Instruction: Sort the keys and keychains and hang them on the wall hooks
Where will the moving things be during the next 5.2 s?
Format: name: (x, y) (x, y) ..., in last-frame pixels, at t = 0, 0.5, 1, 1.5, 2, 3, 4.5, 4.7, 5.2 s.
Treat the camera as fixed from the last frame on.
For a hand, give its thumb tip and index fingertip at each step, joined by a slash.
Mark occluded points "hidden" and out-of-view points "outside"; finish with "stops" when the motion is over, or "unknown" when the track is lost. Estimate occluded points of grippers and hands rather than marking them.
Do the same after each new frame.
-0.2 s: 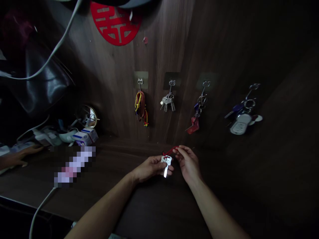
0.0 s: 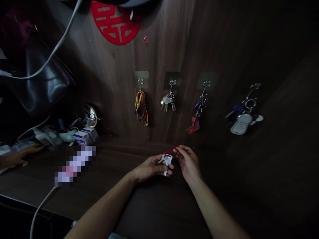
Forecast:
silver keys on a red cord loop: (167, 160) (162, 156) (161, 158) (162, 157) (159, 155) (146, 138) (138, 111) stops
left hand: (170, 169)/(172, 162) (168, 163)/(167, 161) (159, 156)/(170, 159) (161, 157)/(166, 154) (156, 149)/(165, 152) (147, 135)/(148, 135) (140, 122)/(139, 123) (140, 133)/(140, 133) (146, 166)/(148, 167)
right hand: (178, 148)/(181, 147) (177, 148)/(180, 147) (178, 148)/(181, 147) (174, 150)/(176, 148) (172, 151)/(173, 150) (164, 155)/(165, 155) (162, 156)/(163, 157) (162, 157)/(163, 157) (161, 160)/(162, 161)

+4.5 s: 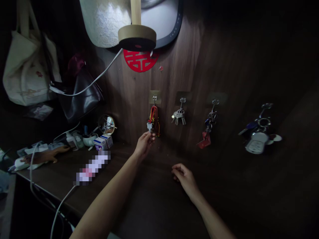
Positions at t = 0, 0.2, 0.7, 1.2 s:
left hand: (152, 133)/(151, 134) (152, 143)/(152, 143) (156, 176)/(158, 178) (149, 182)/(154, 178)
right hand: (172, 168)/(173, 170) (172, 169)/(173, 170) (171, 172)/(171, 173) (181, 186)/(173, 179)

